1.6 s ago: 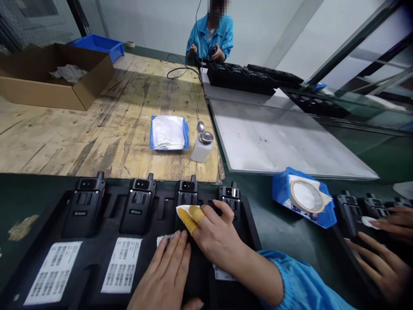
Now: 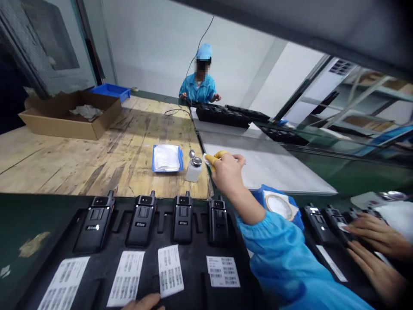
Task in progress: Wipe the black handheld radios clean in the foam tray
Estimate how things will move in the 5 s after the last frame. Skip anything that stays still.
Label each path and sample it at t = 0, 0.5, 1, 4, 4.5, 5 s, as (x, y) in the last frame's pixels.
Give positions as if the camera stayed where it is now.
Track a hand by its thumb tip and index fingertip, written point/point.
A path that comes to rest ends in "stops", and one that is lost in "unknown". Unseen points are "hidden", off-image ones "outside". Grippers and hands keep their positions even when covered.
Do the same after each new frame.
small white cleaning wipe: (207, 158) (191, 160) (143, 202) (155, 201) (165, 199) (161, 198)
right hand: (217, 166)/(208, 164) (200, 169)/(194, 169) (152, 207)/(152, 210) (165, 205)/(164, 215) (172, 203)/(169, 211) (169, 204)/(167, 211)

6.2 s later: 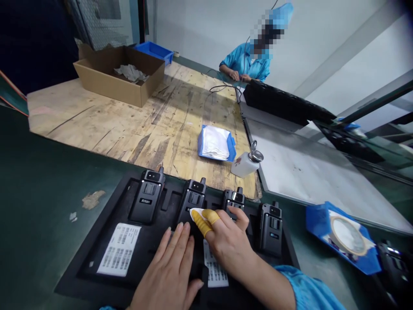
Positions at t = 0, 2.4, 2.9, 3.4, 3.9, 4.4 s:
small white cleaning wipe: (196, 214) (221, 260) (232, 269) (229, 268) (229, 267) (227, 277)
right hand: (208, 224)/(200, 229) (308, 255)/(281, 243) (322, 250)/(277, 231) (242, 287)/(239, 267) (239, 290)/(232, 271) (284, 292)/(285, 282)

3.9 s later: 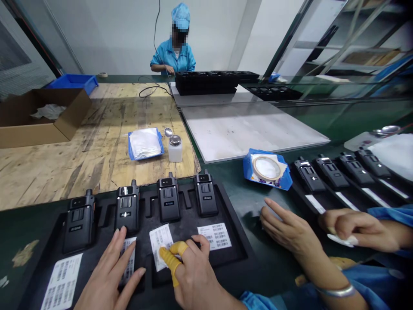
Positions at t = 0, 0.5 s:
small white cleaning wipe: (162, 253) (160, 263)
right hand: (175, 268)/(162, 256) (207, 249)/(192, 242)

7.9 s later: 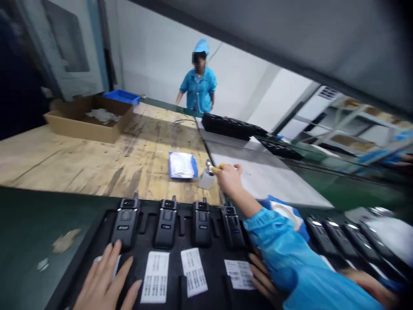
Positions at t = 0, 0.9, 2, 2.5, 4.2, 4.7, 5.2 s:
small white cleaning wipe: (211, 169) (137, 208) (128, 207) (139, 209) (159, 289) (166, 292) (162, 244)
right hand: (219, 172)/(214, 174) (142, 214)/(144, 219) (135, 213)/(136, 216) (142, 214)/(144, 221) (266, 258)/(241, 231) (267, 253)/(242, 231) unknown

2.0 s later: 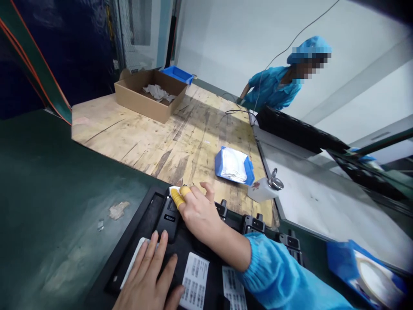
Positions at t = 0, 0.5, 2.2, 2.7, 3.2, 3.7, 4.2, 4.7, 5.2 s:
small white cleaning wipe: (174, 191) (184, 197) (195, 290) (209, 303) (210, 249) (211, 207) (177, 190) (174, 187) (188, 192)
right hand: (181, 200)/(180, 203) (188, 204)/(188, 212) outside/(309, 270) outside/(308, 270) unknown

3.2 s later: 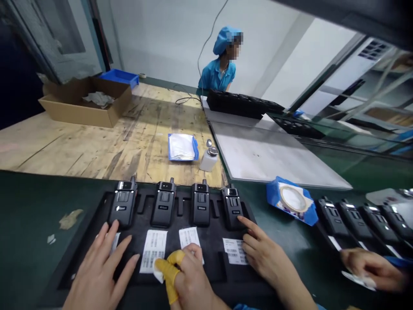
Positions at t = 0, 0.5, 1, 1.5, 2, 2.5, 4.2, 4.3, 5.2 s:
small white cleaning wipe: (156, 224) (153, 191) (128, 189) (123, 186) (138, 187) (156, 193) (191, 272) (197, 254) (187, 270)
black handheld radio: (123, 204) (123, 204) (123, 204) (123, 204) (123, 204) (123, 204) (149, 232) (166, 241) (132, 251)
left hand: (133, 258)/(131, 237) (132, 264)/(134, 244) (131, 263)/(131, 243) (132, 263)/(132, 243) (132, 264)/(133, 244) (131, 263)/(133, 243) (166, 264)/(128, 213) (183, 281)/(144, 219) (93, 303)/(151, 254)

